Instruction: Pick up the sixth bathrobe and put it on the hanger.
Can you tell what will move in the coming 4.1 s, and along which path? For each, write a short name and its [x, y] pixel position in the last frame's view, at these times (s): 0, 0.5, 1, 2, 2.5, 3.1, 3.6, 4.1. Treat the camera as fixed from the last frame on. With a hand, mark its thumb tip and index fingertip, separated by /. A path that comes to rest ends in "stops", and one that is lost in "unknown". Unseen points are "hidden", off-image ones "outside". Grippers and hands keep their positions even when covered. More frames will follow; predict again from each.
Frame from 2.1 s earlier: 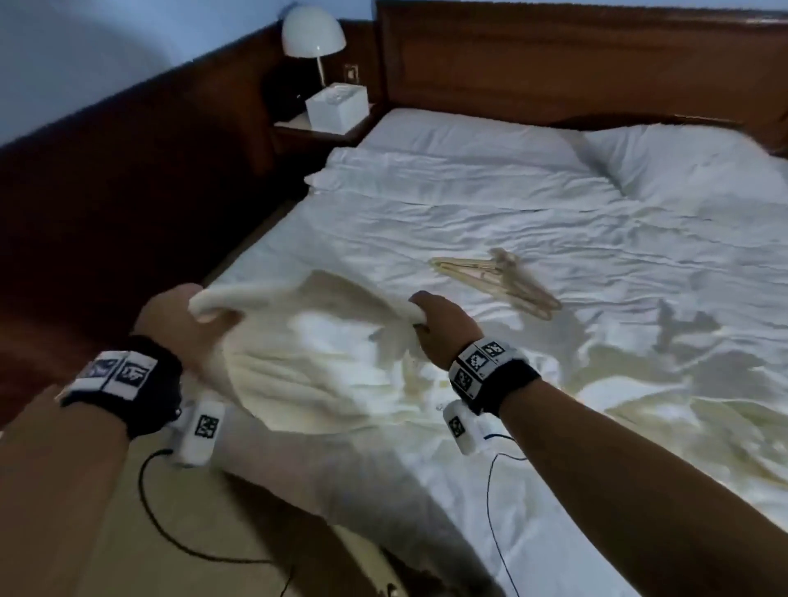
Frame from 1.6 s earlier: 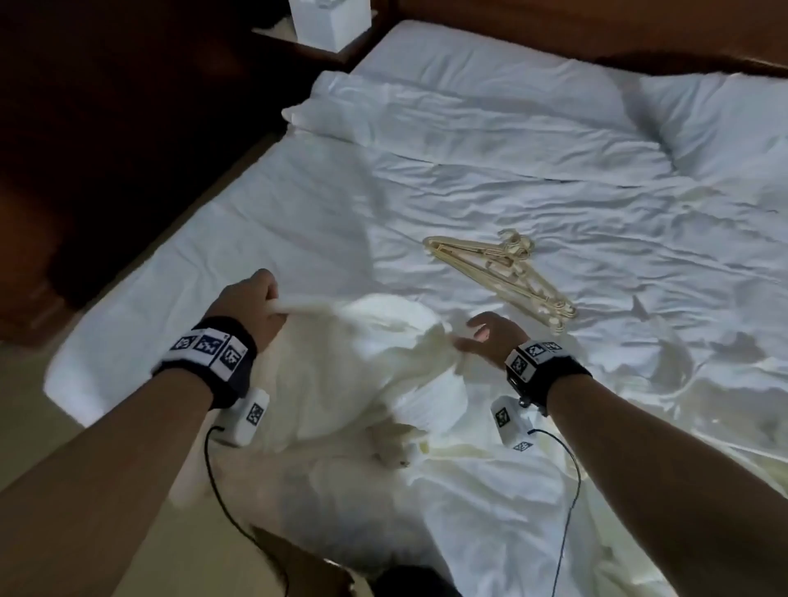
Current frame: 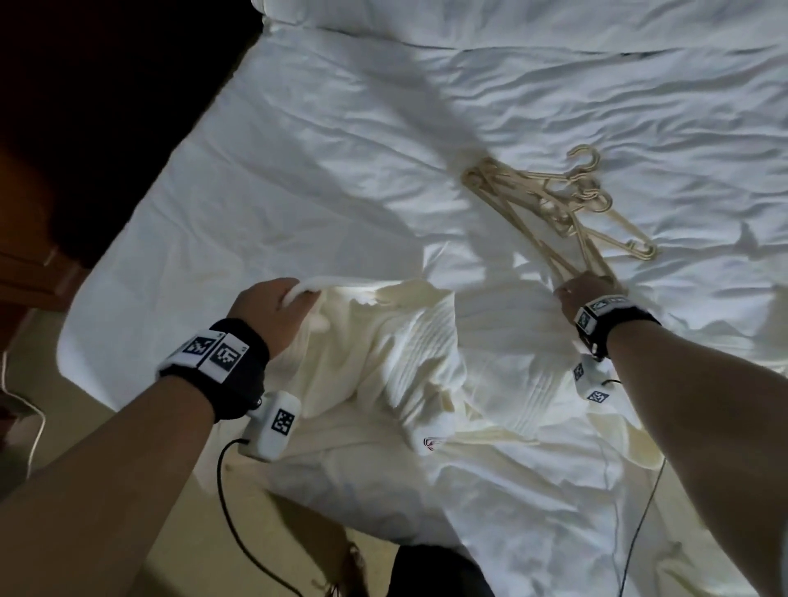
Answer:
white bathrobe with red logo: [400, 369] [365, 387] [227, 432] [132, 481] [71, 496] [172, 491] [134, 545] [139, 541]
beige plastic hanger: [542, 222] [510, 205] [236, 286] [60, 389] outside [85, 411] [68, 482] [75, 472]
left hand: [314, 288]/[305, 309] [234, 313]/[245, 298] [40, 315]/[28, 326] [21, 376]/[53, 343] outside [76, 403]/[88, 347] [4, 432]/[54, 421] [40, 406]/[34, 427]
right hand: [564, 289]/[557, 286] [536, 279]/[535, 254] [358, 384]/[370, 385] [234, 388]/[246, 343] [196, 382]/[224, 321] [250, 468]/[257, 412] [161, 455]/[166, 425] [256, 488]/[176, 460]

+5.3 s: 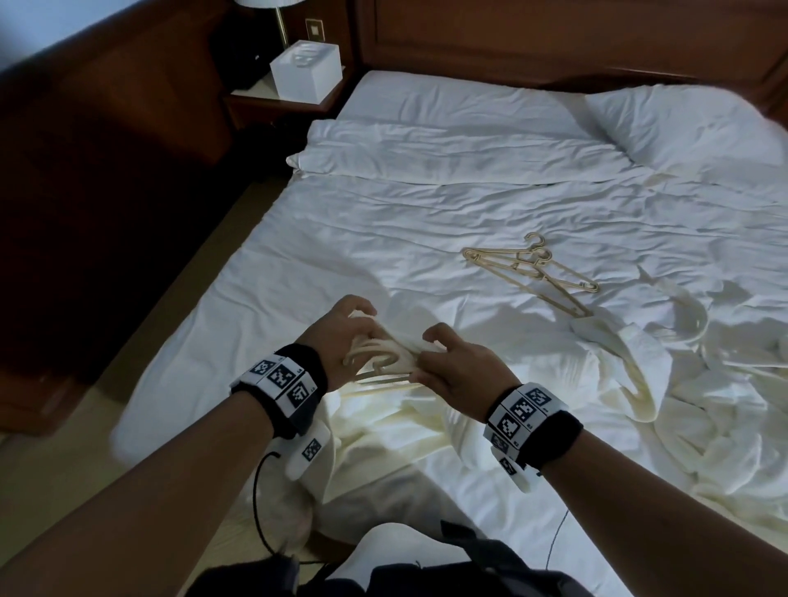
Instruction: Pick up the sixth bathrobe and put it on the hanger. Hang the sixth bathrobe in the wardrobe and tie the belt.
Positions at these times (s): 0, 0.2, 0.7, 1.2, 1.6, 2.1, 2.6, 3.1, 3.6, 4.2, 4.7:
white bathrobe with red logo: [394, 425] [395, 424] [400, 434] [409, 431] [408, 430] [404, 434] [409, 425] [411, 433] [330, 494] hidden hidden
beige plastic hanger: [384, 372] [386, 371] [398, 383] [403, 366] [396, 372] [395, 380] [407, 355] [385, 348] [243, 413] hidden hidden
left hand: [375, 359]/[384, 348] [367, 346]/[385, 333] [390, 346]/[378, 338] [387, 337]/[384, 338] [382, 323]/[377, 316] [395, 328]/[390, 313] [383, 379]/[374, 356] [365, 354]/[337, 340] [172, 465]/[163, 455] unknown
right hand: [413, 371]/[425, 371] [421, 369]/[411, 361] [417, 374]/[429, 380] [422, 350]/[426, 357] [410, 358]/[418, 370] [403, 375]/[414, 386] [425, 340]/[421, 337] [449, 373]/[436, 369] [281, 390]/[297, 367] unknown

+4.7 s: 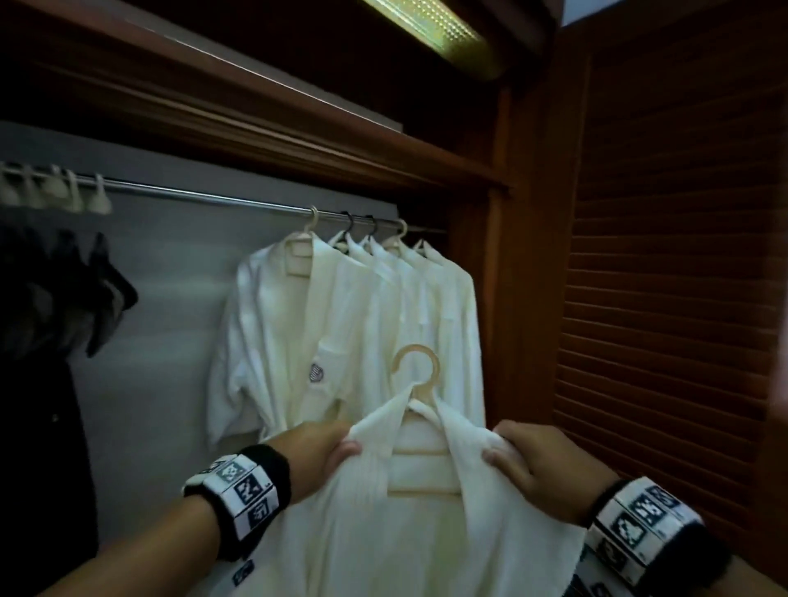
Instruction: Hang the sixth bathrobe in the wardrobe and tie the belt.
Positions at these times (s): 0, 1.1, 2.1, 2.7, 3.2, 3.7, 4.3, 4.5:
white bathrobe with red logo: [425, 523] [276, 299] [258, 288] [264, 293] [263, 311] [252, 318] [245, 314] [241, 313]
beige plastic hanger: [420, 443] [266, 233] [250, 249] [251, 248] [252, 251] [248, 253] [240, 253] [240, 253]
left hand: [364, 437]/[348, 442] [233, 231]/[218, 232] [256, 213]/[231, 211] [245, 219]/[228, 203] [248, 229]/[224, 194] [224, 255]/[216, 228] [207, 265]/[198, 235] [217, 254]/[208, 232]
right hand: [482, 447]/[497, 456] [305, 228]/[299, 228] [250, 216]/[262, 207] [262, 238]/[261, 202] [288, 256]/[286, 250] [300, 265]/[290, 254] [260, 228]/[260, 234] [256, 219]/[255, 232]

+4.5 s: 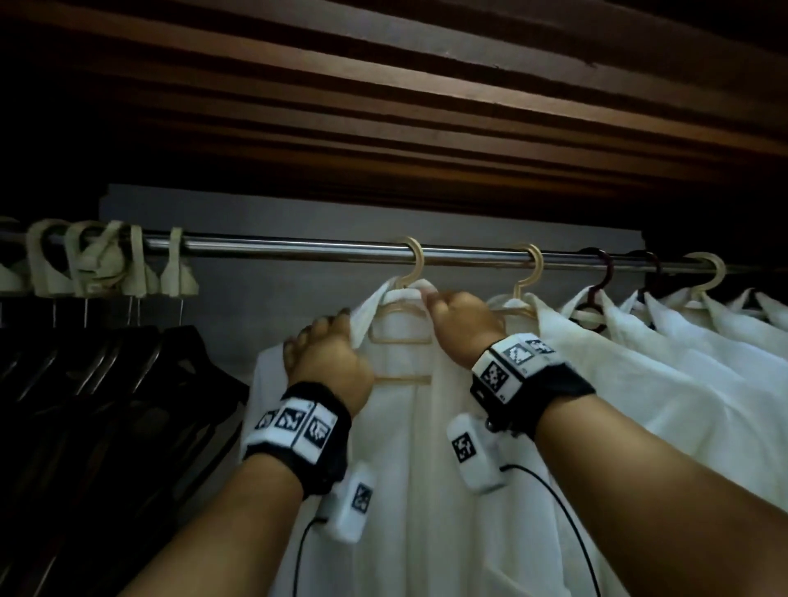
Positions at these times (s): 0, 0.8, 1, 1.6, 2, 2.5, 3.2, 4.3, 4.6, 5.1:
white bathrobe with red logo: [400, 474] [407, 472] [414, 475] [412, 573] outside outside outside outside outside outside
left hand: [361, 350]/[351, 309] [368, 310]/[373, 312] [346, 304]/[360, 307] outside outside outside outside outside outside outside
right hand: [429, 281]/[427, 302] [431, 287]/[443, 302] [421, 291]/[431, 302] outside/[475, 593] outside outside outside outside outside outside

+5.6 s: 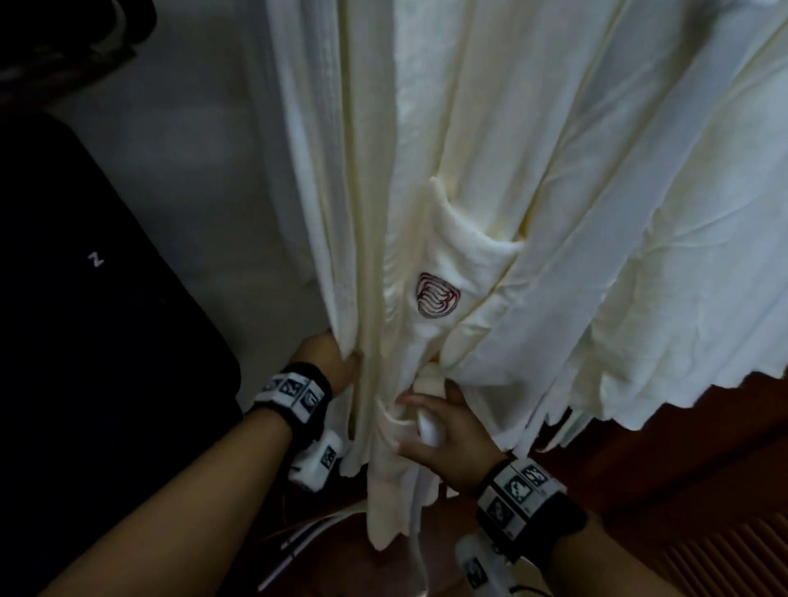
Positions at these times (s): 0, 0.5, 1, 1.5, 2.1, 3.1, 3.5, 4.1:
white bathrobe with red logo: [431, 259] [409, 265] [424, 264] [433, 266] [424, 254] [410, 265] [453, 325] [499, 342]
left hand: [363, 353]/[348, 348] [321, 363]/[320, 348] [378, 354]/[364, 347] [340, 372]/[345, 353] [334, 352]/[323, 351] [259, 392]/[241, 375] [392, 510]/[409, 462] [529, 566]/outside
right hand: [391, 445]/[397, 397] [423, 407]/[428, 415] [424, 428]/[429, 417] [438, 390]/[436, 374] [495, 376]/[488, 379] [492, 460]/[478, 464] [531, 541]/[502, 551] outside

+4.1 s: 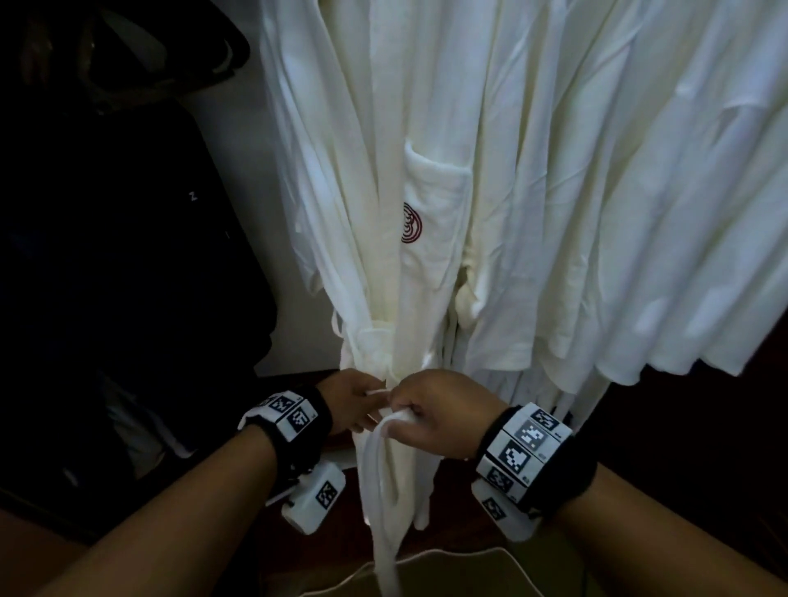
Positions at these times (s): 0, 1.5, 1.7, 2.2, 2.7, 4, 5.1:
white bathrobe with red logo: [394, 240] [356, 235] [352, 243] [359, 246] [358, 248] [389, 212] [389, 212]
left hand: [403, 397]/[386, 416] [297, 390]/[300, 396] [271, 386]/[281, 390] [292, 390]/[297, 396] [306, 395]/[308, 405] [309, 273]/[313, 267] [676, 216]/[697, 223]
right hand: [382, 427]/[408, 425] [318, 263]/[311, 198] [336, 369]/[336, 369] [341, 371]/[356, 354] [356, 368]/[356, 378] [443, 324]/[448, 323] [692, 352]/[698, 342]

